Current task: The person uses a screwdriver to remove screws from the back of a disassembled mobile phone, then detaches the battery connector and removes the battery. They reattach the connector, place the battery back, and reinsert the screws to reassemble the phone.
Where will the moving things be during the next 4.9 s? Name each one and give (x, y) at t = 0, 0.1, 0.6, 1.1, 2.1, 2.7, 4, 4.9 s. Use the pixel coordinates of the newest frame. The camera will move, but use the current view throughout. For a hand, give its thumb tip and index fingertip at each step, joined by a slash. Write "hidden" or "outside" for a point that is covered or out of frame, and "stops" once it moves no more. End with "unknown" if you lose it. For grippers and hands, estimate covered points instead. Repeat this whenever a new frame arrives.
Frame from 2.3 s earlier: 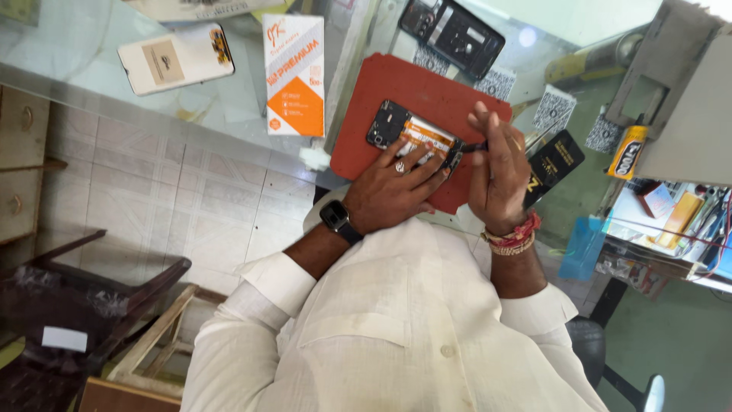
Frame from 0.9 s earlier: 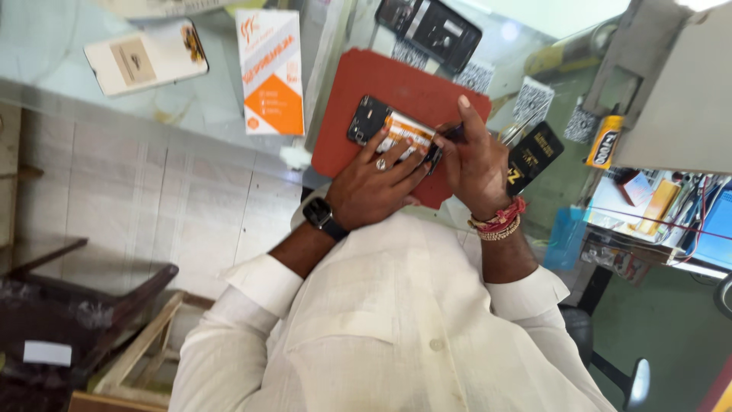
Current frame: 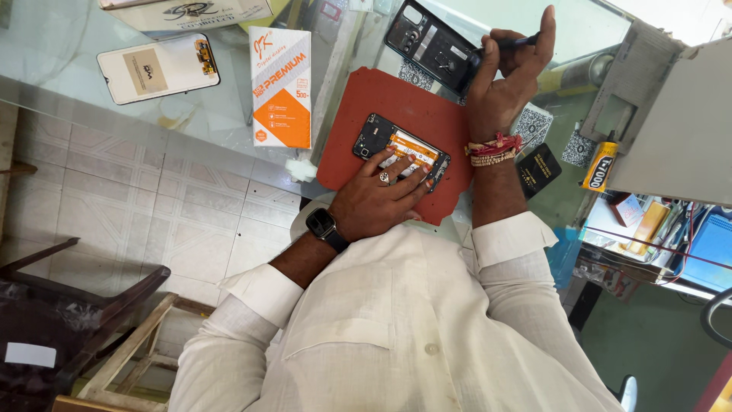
dark blue precision screwdriver: (506, 45) (507, 44) (500, 43) (498, 42) (449, 97) (414, 121) (405, 142) (416, 141)
left hand: (419, 218)/(427, 184) (419, 218)/(427, 184) (419, 218)/(426, 184) (417, 218)/(424, 185) (416, 218)/(422, 181) (415, 211)/(422, 183) (413, 207)/(417, 187) (377, 191)/(366, 182)
right hand: (495, 41)/(557, 16) (496, 41)/(558, 16) (493, 41)/(553, 15) (488, 38)/(543, 16) (439, 93)/(492, 66) (401, 126)/(445, 90) (396, 145)/(427, 110) (405, 145)/(441, 111)

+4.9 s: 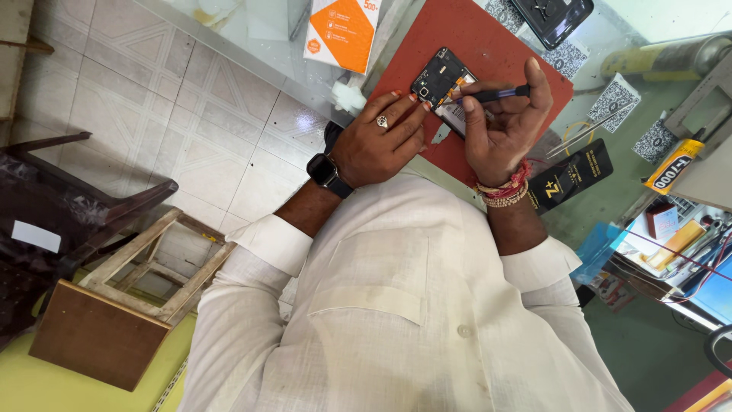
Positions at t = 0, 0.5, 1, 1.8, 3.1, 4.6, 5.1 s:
dark blue precision screwdriver: (488, 96) (494, 97) (487, 98) (479, 97) (449, 108) hidden hidden
left hand: (425, 143)/(417, 131) (415, 123)/(426, 104) (417, 120)/(419, 108) (415, 120)/(416, 110) (414, 137)/(416, 124) (443, 166)/(441, 144) (447, 191)/(448, 164)
right hand: (472, 98)/(532, 65) (475, 99)/(540, 67) (469, 101)/(526, 68) (464, 100)/(517, 63) (439, 110)/(454, 81) (416, 103)/(416, 66) (404, 110)/(416, 83)

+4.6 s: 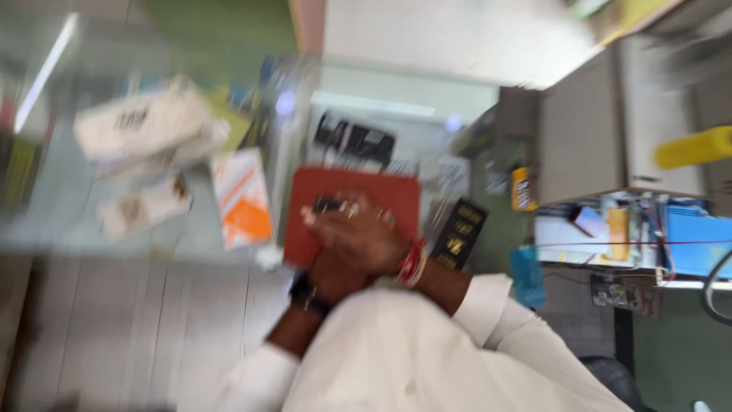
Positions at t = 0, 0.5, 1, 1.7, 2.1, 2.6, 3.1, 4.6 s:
dark blue precision screwdriver: hidden hidden (325, 241) (320, 239) (324, 238) (335, 227) (398, 120) (409, 125)
left hand: (382, 268)/(375, 254) (394, 285)/(385, 265) (395, 283)/(385, 255) (337, 268)/(325, 254) (342, 271)/(330, 250) (346, 272)/(333, 248) (355, 270)/(341, 244) (366, 277)/(362, 243)
right hand: (325, 239)/(308, 221) (323, 247)/(317, 228) (332, 233)/(314, 223) (329, 234)/(311, 233) (326, 242)/(317, 226) (335, 229)/(328, 206) (389, 123)/(423, 99) (404, 126)/(431, 107)

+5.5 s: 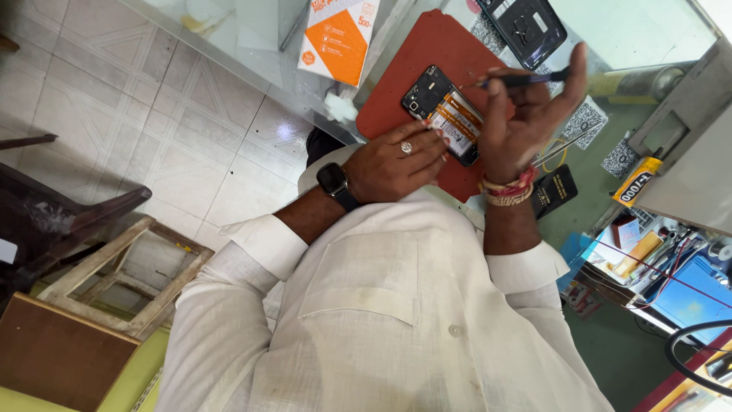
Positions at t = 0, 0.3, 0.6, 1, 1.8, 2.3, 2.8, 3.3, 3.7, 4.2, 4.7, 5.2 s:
dark blue precision screwdriver: (518, 80) (494, 93) (489, 94) (486, 93) (458, 100) (455, 100) (449, 107) (450, 103) (461, 98) (461, 102) (460, 105) (515, 86)
left hand: (435, 178)/(439, 157) (432, 164)/(417, 145) (419, 147)/(407, 143) (421, 147)/(412, 139) (434, 167)/(422, 140) (436, 167)/(425, 138) (434, 166)/(426, 137) (432, 159)/(429, 134) (436, 159)/(438, 126) (442, 166)/(446, 142) (443, 165)/(451, 131) (442, 169)/(448, 135)
right hand: (500, 80)/(580, 62) (476, 94)/(546, 70) (471, 96)/(537, 72) (468, 97)/(532, 71) (463, 101)/(478, 71) (459, 99)/(476, 66) (439, 106)/(466, 73) (449, 101)/(465, 70) (441, 105)/(472, 68) (447, 105)/(466, 73) (457, 109)/(474, 92) (496, 89)/(563, 65)

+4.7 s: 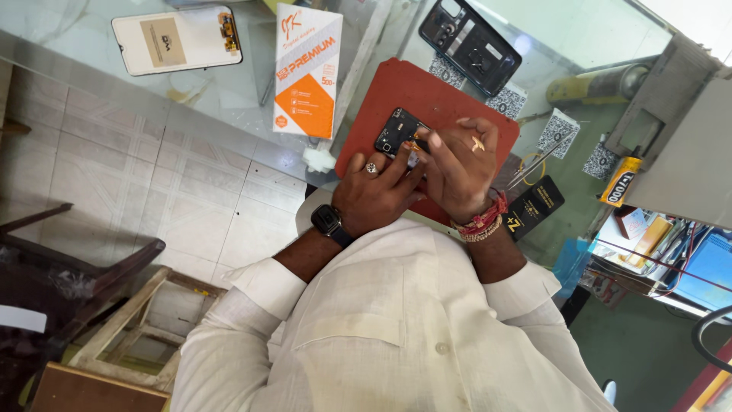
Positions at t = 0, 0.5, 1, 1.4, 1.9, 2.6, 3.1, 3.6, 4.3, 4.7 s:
dark blue precision screwdriver: (421, 143) (474, 114) (462, 112) (469, 114) (413, 132) (407, 131) (405, 132) (405, 135) (401, 137) (387, 145)
left hand: (422, 193)/(424, 162) (422, 196)/(422, 165) (420, 196)/(422, 165) (419, 197)/(416, 163) (408, 188)/(400, 164) (403, 188)/(391, 175) stops
right hand: (420, 146)/(430, 132) (459, 118)/(512, 92) (450, 114)/(494, 87) (454, 115)/(510, 93) (401, 138)/(442, 100) (396, 138)/(433, 101) (396, 138)/(432, 102) (396, 140)/(430, 102) (393, 141)/(425, 108) (382, 145)/(391, 122)

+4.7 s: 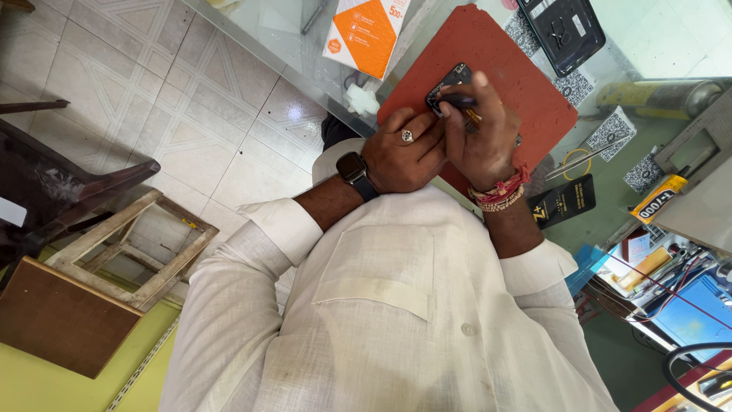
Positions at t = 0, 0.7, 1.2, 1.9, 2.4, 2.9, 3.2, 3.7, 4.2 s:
dark blue precision screwdriver: (457, 100) hidden hidden hidden hidden hidden hidden hidden (623, 118)
left hand: (447, 151)/(448, 139) (449, 153)/(454, 141) (458, 161)/(469, 146) (460, 163)/(468, 149) (459, 156)/(466, 138) (468, 158)/(473, 129) (468, 162)/(472, 131) (469, 168)/(484, 132) (469, 189)/(503, 131)
right hand: (445, 100)/(476, 71) (446, 99)/(454, 65) (435, 101)/(458, 60) (451, 93)/(455, 63) (446, 91)/(454, 54) (444, 88)/(454, 59) (440, 88)/(460, 55) (465, 71)/(493, 45) (621, 112)/(699, 114)

